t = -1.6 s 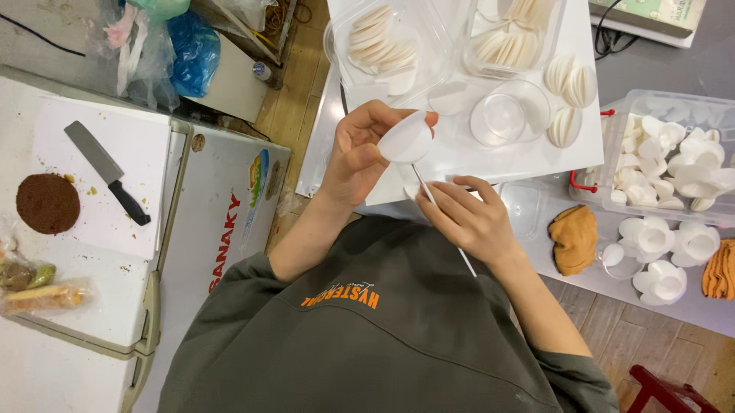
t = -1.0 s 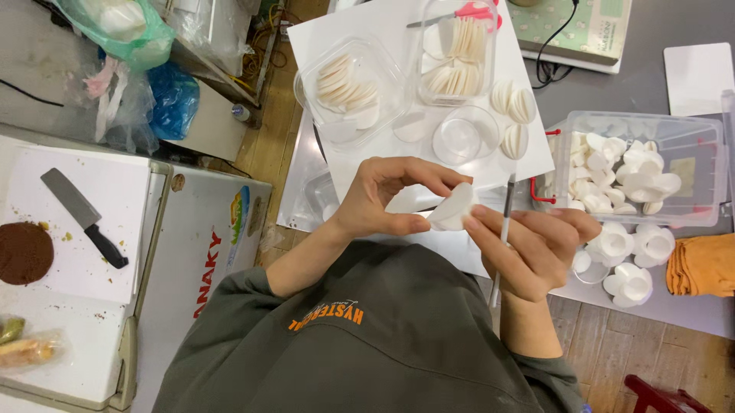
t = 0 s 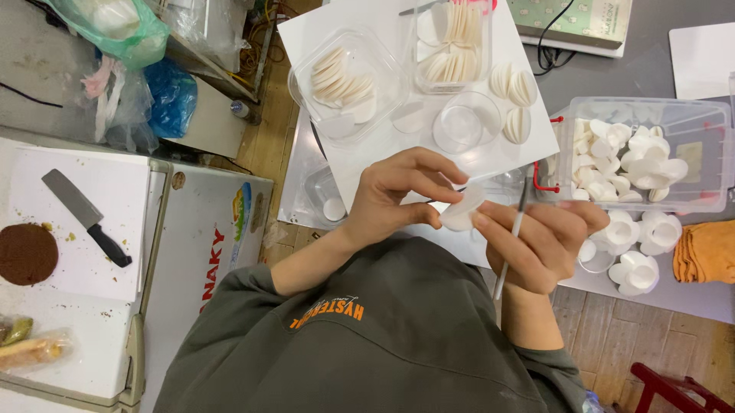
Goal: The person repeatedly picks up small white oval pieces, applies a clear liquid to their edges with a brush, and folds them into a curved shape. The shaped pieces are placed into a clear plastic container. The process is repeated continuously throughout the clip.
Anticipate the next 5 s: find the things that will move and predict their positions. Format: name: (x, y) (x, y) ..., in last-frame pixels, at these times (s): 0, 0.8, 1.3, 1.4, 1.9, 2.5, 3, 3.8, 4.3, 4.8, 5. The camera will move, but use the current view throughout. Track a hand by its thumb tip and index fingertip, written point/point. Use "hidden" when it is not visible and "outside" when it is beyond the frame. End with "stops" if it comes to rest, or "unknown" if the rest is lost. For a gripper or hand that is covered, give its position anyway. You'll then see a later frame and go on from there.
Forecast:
thin white-handled brush: (514, 233) (509, 225) (500, 218) (500, 211) (504, 211) (515, 106) (534, 139) (525, 246) (489, 211) (529, 214) (531, 212)
layered white folded piece: (462, 211) (460, 206) (453, 200) (452, 195) (466, 190) (416, 180) (413, 176) (415, 177) (444, 223) (484, 209) (487, 210)
left hand: (441, 224)/(453, 198) (446, 206)/(456, 193) (449, 206)/(448, 189) (451, 202)/(445, 182) (447, 194)/(449, 183) (405, 175)/(409, 160) (406, 166)/(413, 157) (406, 167)/(416, 156) (442, 206)/(441, 191) (350, 137)/(343, 115) (359, 123)/(354, 108)
right hand: (480, 209)/(474, 216) (467, 201)/(477, 207) (464, 202)/(477, 186) (453, 214)/(474, 186) (472, 190)/(480, 186) (469, 104)/(485, 111) (510, 142)/(510, 141) (483, 238)/(472, 218) (444, 218)/(452, 198) (491, 206)/(495, 201) (495, 207)/(500, 200)

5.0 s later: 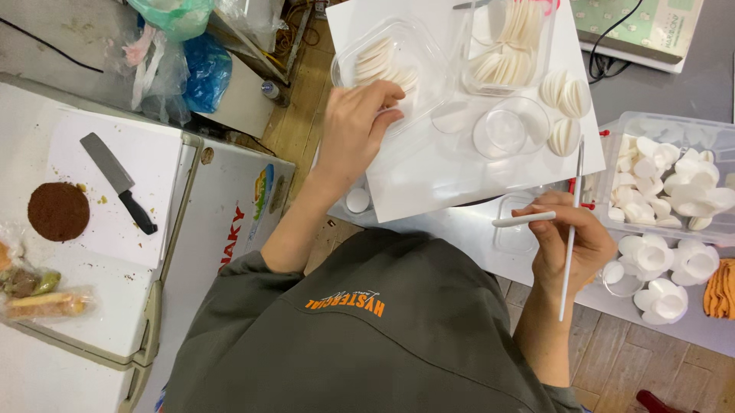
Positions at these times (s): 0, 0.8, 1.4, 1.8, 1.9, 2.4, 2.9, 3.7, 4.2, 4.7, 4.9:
thin white-handled brush: (572, 227) (568, 233) (567, 227) (554, 217) (556, 216) (556, 215) (552, 223) (545, 223) (545, 225) (540, 229) (563, 230)
layered white folded piece: (524, 219) (521, 218) (516, 204) (501, 175) (503, 177) (506, 178) (495, 196) (499, 208) (499, 225) (493, 231) (510, 211)
white folded oval piece: (450, 117) (463, 122) (450, 120) (488, 177) (489, 178) (493, 183) (489, 197) hidden hidden hidden hidden
left hand: (402, 116)/(399, 100) (458, 115)/(452, 113) (461, 123)/(448, 119) (484, 168)/(472, 170) (486, 170)/(473, 174) (489, 174)/(478, 178) (492, 193)/(491, 172) (490, 235)/(514, 186) (495, 224)/(511, 199) (499, 203)/(511, 195) (504, 233)/(533, 185)
right hand: (534, 218)/(539, 211) (530, 216)/(537, 210) (525, 204)/(542, 195) (510, 187)/(524, 183) (510, 185)/(524, 181) (513, 184)/(524, 179) (505, 197)/(519, 196) (504, 206)/(510, 202) (504, 215)/(506, 209) (501, 218)/(505, 213) (513, 208)/(523, 206)

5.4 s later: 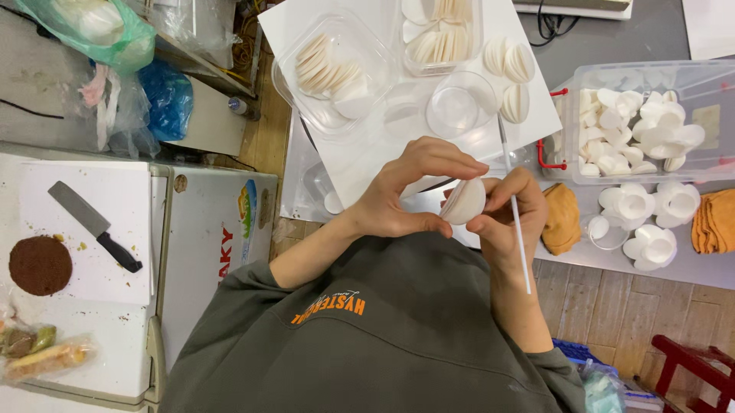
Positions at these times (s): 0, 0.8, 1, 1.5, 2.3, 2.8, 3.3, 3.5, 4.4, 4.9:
thin white-handled brush: (514, 204) (508, 201) (503, 202) (502, 207) (546, 210) (542, 212) (491, 212) (487, 211) (494, 209) (493, 209)
layered white folded piece: (463, 202) (459, 199) (454, 198) (448, 193) (404, 151) stops
white folded oval piece: hidden hidden hidden hidden hidden hidden (417, 185) (426, 199) (436, 197) (436, 197)
left hand: (450, 244)/(471, 175) (451, 235)/(465, 173) (450, 223)/(462, 172) (447, 218)/(439, 153) (372, 136)/(363, 110) (338, 123)/(349, 108) (400, 178)/(394, 164) (380, 156)/(369, 136) (325, 104)/(320, 101) (325, 101)/(317, 104)
right hand: (474, 225)/(494, 204) (463, 215)/(490, 203) (460, 215)/(484, 202) (479, 225)/(477, 204) (521, 193)/(525, 201) (516, 191)/(519, 198) (452, 208)/(465, 184) (445, 202)/(451, 194) (452, 199)/(457, 192) (452, 199)/(457, 192)

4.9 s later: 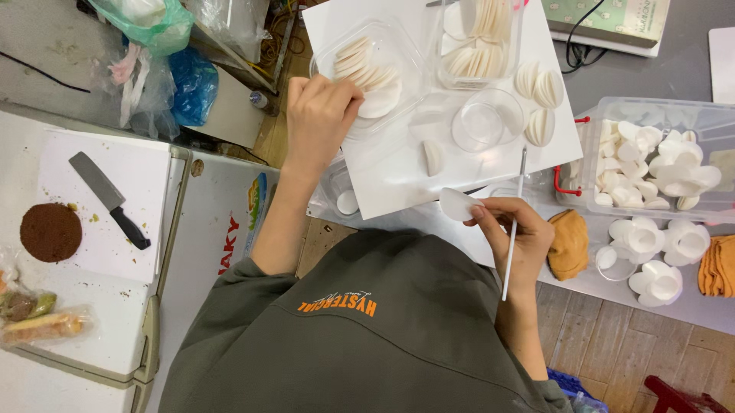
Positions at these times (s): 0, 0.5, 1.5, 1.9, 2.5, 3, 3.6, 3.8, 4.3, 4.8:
thin white-handled brush: (514, 224) (517, 223) (526, 219) (524, 220) (527, 214) (543, 214) (513, 214) (521, 216) (537, 219) (538, 229)
white folded oval piece: (458, 205) (462, 203) (474, 196) (472, 197) (474, 196) (498, 187) (474, 181) (476, 189) (502, 210) (489, 211)
white folded oval piece: hidden hidden hidden hidden (452, 190) (458, 181) (469, 181) (472, 189) hidden hidden
left hand: (362, 98)/(356, 99) (362, 105)/(356, 100) (429, 136)/(434, 115) (421, 135)/(418, 121) (449, 180)/(462, 165) (450, 172)/(459, 150) (465, 172)/(484, 147) (460, 179)/(489, 155) (470, 224)/(495, 201) (476, 233)/(498, 200)
right hand: (474, 209)/(480, 203) (477, 206)/(482, 202) (488, 201)/(495, 198) (487, 202)/(493, 198) (485, 199)/(496, 198) (505, 195)/(513, 193) (478, 196)/(483, 185) (489, 197)/(491, 186) (541, 233)/(515, 198) (497, 214)/(507, 202)

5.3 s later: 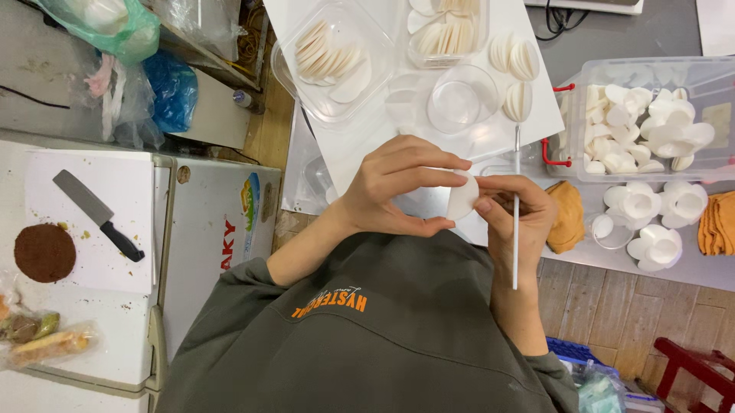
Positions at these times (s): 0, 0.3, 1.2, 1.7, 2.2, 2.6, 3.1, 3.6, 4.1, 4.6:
thin white-handled brush: (516, 206) (517, 222) (511, 233) (502, 226) (522, 96) (508, 85) (540, 222) (559, 206) (508, 111) (564, 198)
white folded oval piece: (463, 196) (455, 195) (466, 196) (457, 188) (394, 154) (391, 152) (430, 186) (430, 186) (419, 157) (440, 176)
left hand: (450, 217)/(458, 179) (438, 216)/(452, 172) (444, 215)/(464, 183) (435, 200)/(456, 175) (367, 157)/(395, 140) (362, 153)/(395, 140) (399, 179)/(432, 171) (401, 182)/(433, 169) (408, 175)/(406, 114) (426, 196)/(461, 134)
right hand: (479, 196)/(489, 178) (450, 207)/(474, 202) (450, 203)/(462, 206) (444, 214)/(464, 199) (487, 87)/(499, 98) (465, 87)/(485, 93) (495, 231)/(494, 199) (508, 208)/(509, 181) (469, 108)/(490, 112) (492, 188)/(503, 173)

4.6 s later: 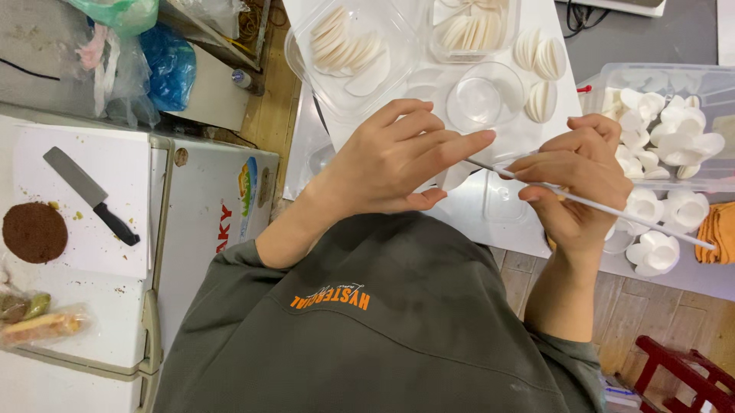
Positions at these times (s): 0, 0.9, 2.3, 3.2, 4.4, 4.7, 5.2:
thin white-handled brush: (588, 203) (519, 212) (536, 201) (536, 187) (537, 186) (534, 196) (527, 194)
white folded oval piece: (457, 174) (474, 218) (480, 190) (482, 154) (480, 158) (475, 166) (470, 173)
white folded oval piece: hidden hidden (389, 106) (463, 158) (472, 164) (466, 172) (466, 174)
left hand: (439, 193)/(485, 132) (458, 236)/(472, 187) (424, 104)/(406, 108) (456, 160)/(450, 155) (460, 182)/(453, 169) (459, 168)/(448, 135) (461, 178)/(447, 141)
right hand: (513, 190)/(522, 174) (490, 217)/(483, 209) (488, 191)/(509, 192) (487, 159)/(508, 166) (487, 165)/(509, 169) (484, 173)/(509, 177) (475, 174)/(496, 164)

